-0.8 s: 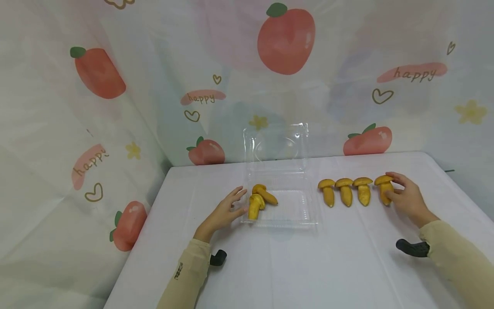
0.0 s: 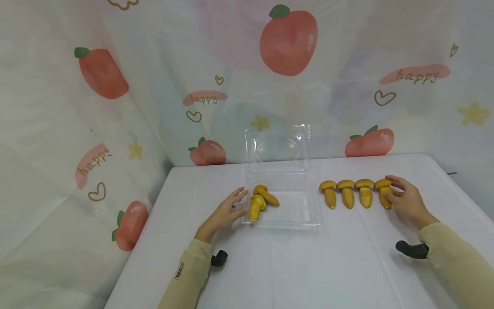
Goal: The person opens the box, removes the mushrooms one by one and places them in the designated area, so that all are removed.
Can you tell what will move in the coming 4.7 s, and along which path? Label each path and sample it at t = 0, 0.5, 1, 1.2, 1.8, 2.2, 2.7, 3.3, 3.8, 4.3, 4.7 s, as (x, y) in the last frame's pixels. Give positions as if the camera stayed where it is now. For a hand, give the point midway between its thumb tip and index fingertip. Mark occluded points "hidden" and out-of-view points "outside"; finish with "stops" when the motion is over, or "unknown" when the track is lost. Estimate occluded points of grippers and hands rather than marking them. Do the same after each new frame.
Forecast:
right hand: (393, 185) (393, 185) (395, 184) (396, 184) (401, 181) (407, 178) (398, 173) (372, 174) (352, 177) (334, 181) (321, 184)

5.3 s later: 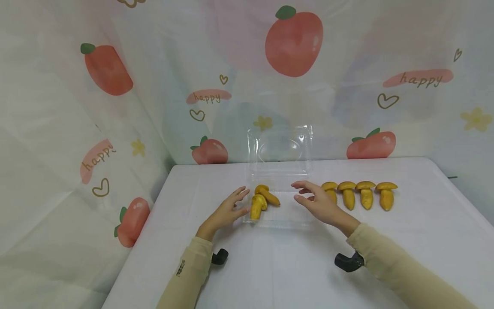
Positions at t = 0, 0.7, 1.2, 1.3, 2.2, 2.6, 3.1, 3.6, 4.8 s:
yellow mushroom: (267, 195) (267, 195) (267, 195) (267, 195) (268, 194) (276, 190) (281, 188) (285, 186) (299, 182)
right hand: (301, 190) (286, 193) (283, 192) (282, 192) (279, 193) (283, 189) (286, 186) (292, 180) (306, 176)

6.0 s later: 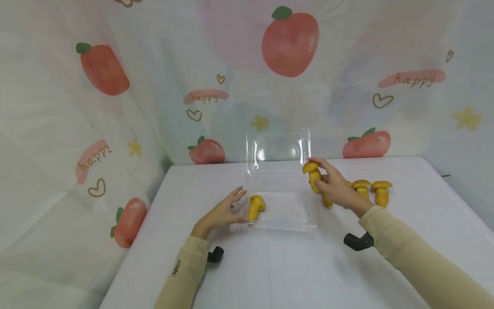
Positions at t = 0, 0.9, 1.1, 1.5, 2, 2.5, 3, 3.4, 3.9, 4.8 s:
yellow mushroom: (313, 176) (329, 173) (333, 172) (345, 171) (359, 172) (374, 176) (386, 179) (396, 181) (406, 187) (404, 193)
right hand: (319, 169) (334, 166) (338, 165) (351, 164) (364, 165) (380, 167) (392, 170) (404, 173) (416, 179) (414, 186)

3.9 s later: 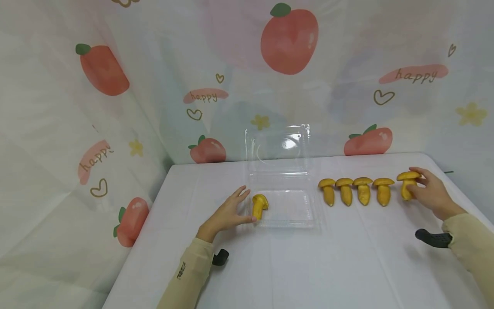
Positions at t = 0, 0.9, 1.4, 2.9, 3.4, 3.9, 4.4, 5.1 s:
right hand: (418, 176) (416, 183) (418, 183) (422, 173) (401, 164) (367, 168) (331, 180) (296, 193)

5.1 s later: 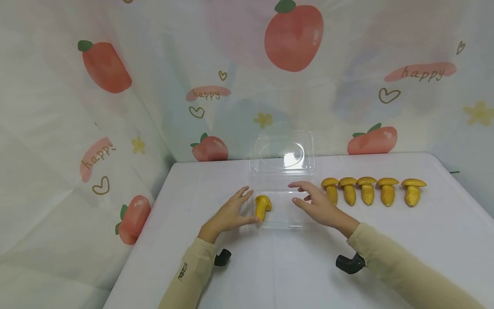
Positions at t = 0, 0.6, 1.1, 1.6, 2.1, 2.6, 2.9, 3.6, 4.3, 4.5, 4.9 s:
yellow mushroom: (262, 207) (262, 207) (262, 207) (261, 207) (261, 207) (261, 207) (262, 206) (263, 206) (272, 196) (273, 196) (282, 194)
right hand: (299, 192) (280, 200) (274, 200) (273, 198) (272, 198) (273, 198) (275, 198) (273, 200) (277, 188) (278, 185) (282, 183)

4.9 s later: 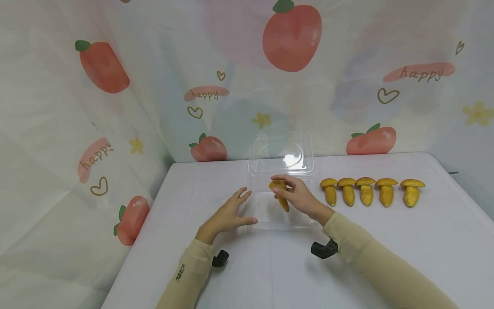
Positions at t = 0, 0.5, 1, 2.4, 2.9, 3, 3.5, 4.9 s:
yellow mushroom: (280, 194) (287, 183) (294, 181) (321, 175) (336, 178) (341, 177) (358, 177) (416, 182)
right hand: (281, 183) (287, 178) (297, 172) (325, 166) (340, 168) (345, 168) (362, 167) (424, 169)

